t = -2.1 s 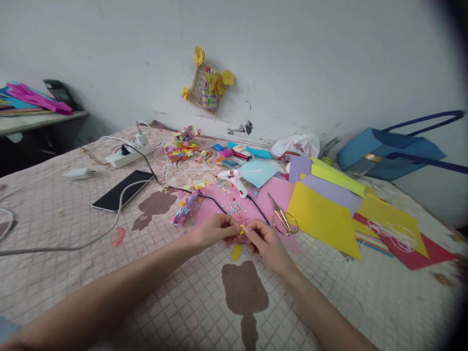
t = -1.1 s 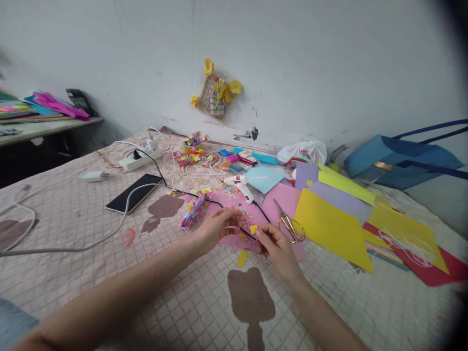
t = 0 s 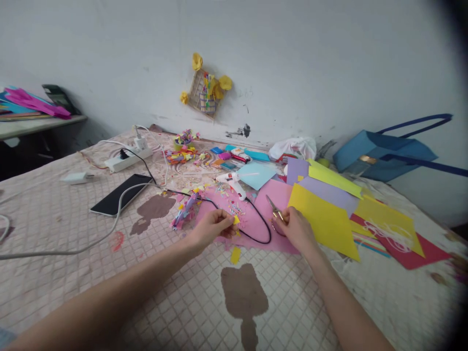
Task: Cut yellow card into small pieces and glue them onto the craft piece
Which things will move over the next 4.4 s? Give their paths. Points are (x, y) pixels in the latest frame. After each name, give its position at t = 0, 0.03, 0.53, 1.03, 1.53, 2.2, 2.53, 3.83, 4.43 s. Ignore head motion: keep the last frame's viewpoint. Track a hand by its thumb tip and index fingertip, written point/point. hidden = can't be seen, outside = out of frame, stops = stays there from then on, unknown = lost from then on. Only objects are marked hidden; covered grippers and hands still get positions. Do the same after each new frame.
gold-handled scissors: (277, 213) (277, 212) (277, 210) (251, 234) (248, 238) (248, 238) (253, 233) (256, 225) (257, 224)
small folded yellow card piece: (236, 220) (236, 219) (234, 216) (232, 212) (232, 210) (232, 211) (233, 212) (244, 235) (243, 234)
left hand: (237, 218)/(233, 223) (238, 218)/(233, 223) (234, 214)/(230, 218) (233, 213)/(230, 218) (232, 211)/(229, 217) (233, 212)/(229, 217) (232, 213)/(229, 217) (246, 232)/(241, 240) (243, 228)/(241, 235)
right hand: (277, 217)/(285, 218) (277, 217)/(284, 219) (275, 216)/(277, 214) (249, 235)/(251, 249) (243, 242)/(252, 253) (242, 241)/(251, 253) (248, 233)/(254, 248) (246, 235)/(248, 241) (248, 233)/(251, 241)

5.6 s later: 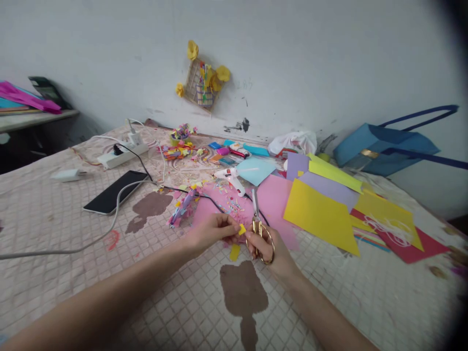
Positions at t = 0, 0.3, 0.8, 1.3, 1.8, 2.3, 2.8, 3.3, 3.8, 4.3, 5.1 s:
gold-handled scissors: (257, 222) (256, 222) (259, 222) (259, 221) (256, 222) (247, 235) (246, 237) (246, 237) (246, 236) (250, 229) (254, 227)
small folded yellow card piece: (242, 229) (237, 220) (242, 231) (242, 231) (241, 226) (231, 207) (230, 209) (230, 209) (229, 210) (214, 229) hidden
left hand: (243, 228)/(238, 234) (237, 218)/(234, 224) (241, 224)/(242, 233) (243, 231)/(239, 234) (242, 225)/(238, 231) (231, 208)/(228, 214) (232, 209)/(228, 214) (232, 210)/(228, 214) (231, 210)/(227, 215) (211, 229)/(212, 233) (235, 248)/(236, 247)
right hand: (247, 232)/(250, 241) (246, 231)/(250, 241) (248, 231)/(251, 243) (249, 228)/(253, 243) (248, 228)/(250, 241) (240, 237)/(249, 249) (238, 241)/(246, 251) (239, 239)/(248, 251) (240, 238)/(248, 253) (245, 233)/(253, 246) (245, 233)/(251, 241)

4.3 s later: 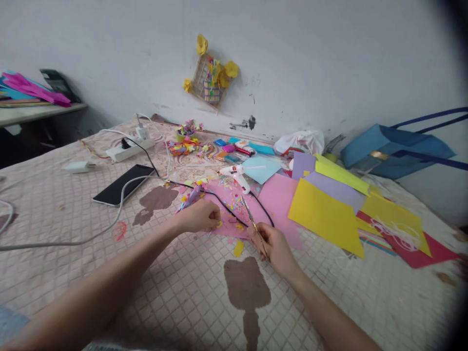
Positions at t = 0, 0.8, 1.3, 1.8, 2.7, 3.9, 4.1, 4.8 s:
gold-handled scissors: (254, 226) (258, 224) (261, 220) stops
small yellow card strip: (238, 249) (239, 249) (249, 234) (252, 232) (248, 231) stops
left hand: (216, 224)/(217, 228) (239, 243)/(240, 243) (246, 236)/(250, 229) (255, 241)/(252, 239) (254, 238)/(247, 231) (252, 235)/(253, 240) (253, 237)/(252, 240) (252, 233)/(250, 238)

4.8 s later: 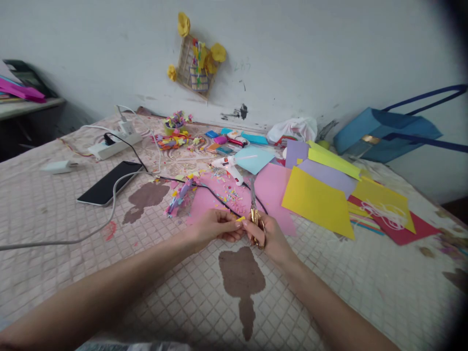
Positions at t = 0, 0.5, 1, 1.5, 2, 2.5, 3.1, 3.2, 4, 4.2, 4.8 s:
gold-handled scissors: (254, 212) (252, 212) (253, 213) (252, 215) (245, 226) (246, 227) (245, 226) (245, 223) (257, 212) (259, 211) (260, 208)
small yellow card strip: (241, 220) (239, 220) (241, 221) (236, 207) (229, 198) (229, 198) (227, 198) (226, 199) (212, 218) (212, 217) hidden
left hand: (245, 224)/(243, 229) (243, 226)/(241, 230) (241, 219)/(240, 226) (238, 211)/(234, 216) (231, 201)/(228, 206) (231, 201)/(227, 206) (231, 202)/(227, 206) (229, 200)/(225, 205) (210, 215)/(205, 218) (210, 214)/(208, 212) (231, 215)/(228, 215)
right hand: (244, 222)/(247, 227) (242, 222)/(244, 226) (243, 222)/(246, 228) (247, 214)/(246, 228) (237, 228)/(247, 240) (238, 229)/(246, 240) (238, 228)/(245, 241) (239, 226)/(247, 239) (256, 216)/(261, 222) (258, 215)/(263, 222) (250, 217)/(252, 219)

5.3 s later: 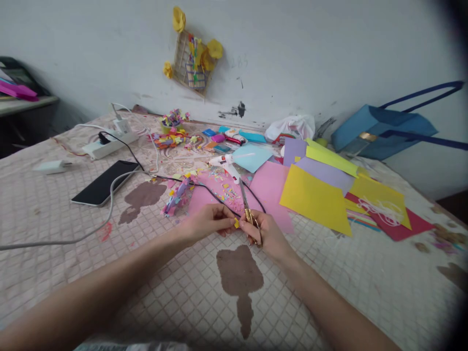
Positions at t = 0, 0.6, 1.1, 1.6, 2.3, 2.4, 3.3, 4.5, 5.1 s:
gold-handled scissors: (248, 213) (243, 219) (281, 195) (251, 214) (243, 217) (245, 216) (252, 203) (251, 207) (249, 208)
yellow card offcut: (236, 223) (233, 226) (222, 234) stops
tiny yellow card scrap: hidden hidden (232, 216) (232, 220) (232, 224) (233, 221) (235, 204) (237, 212) (237, 215)
left hand: (239, 224)/(235, 223) (240, 224)/(232, 227) (229, 233)/(223, 240) (222, 229)/(220, 234) (237, 222)/(233, 227) (234, 214)/(232, 221) (234, 202)/(232, 205) (239, 211)/(233, 215) (240, 215)/(234, 219)
right hand: (240, 222)/(242, 226) (237, 231)/(238, 232) (272, 201)/(275, 206) (243, 222)/(246, 225) (234, 226)/(236, 229) (237, 224)/(239, 227) (242, 208)/(244, 215) (241, 213)/(243, 217) (239, 214)/(242, 219)

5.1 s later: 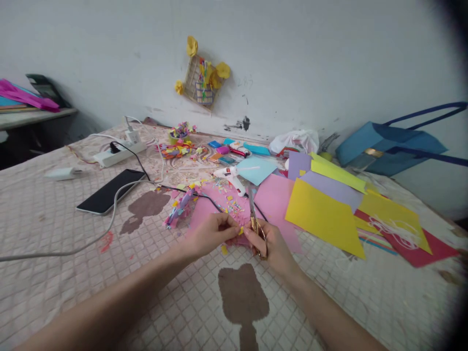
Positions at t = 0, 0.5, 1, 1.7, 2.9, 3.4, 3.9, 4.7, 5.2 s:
gold-handled scissors: (254, 223) (256, 221) (256, 220) (264, 218) (260, 221) (257, 220) (247, 234) stops
tiny yellow card scrap: (241, 230) (240, 227) (242, 230) (249, 226) (245, 226) (238, 211) (234, 204) stops
left hand: (244, 230)/(238, 234) (242, 227)/(236, 231) (245, 229)/(240, 233) (254, 225)/(247, 229) (247, 224)/(241, 230) (239, 210)/(234, 217) (234, 204)/(232, 210) stops
right hand: (244, 229)/(247, 235) (245, 226)/(248, 234) (246, 227)/(247, 232) (252, 224)/(256, 235) (248, 226)/(251, 234) (250, 225)/(254, 238) (239, 237)/(247, 251) stops

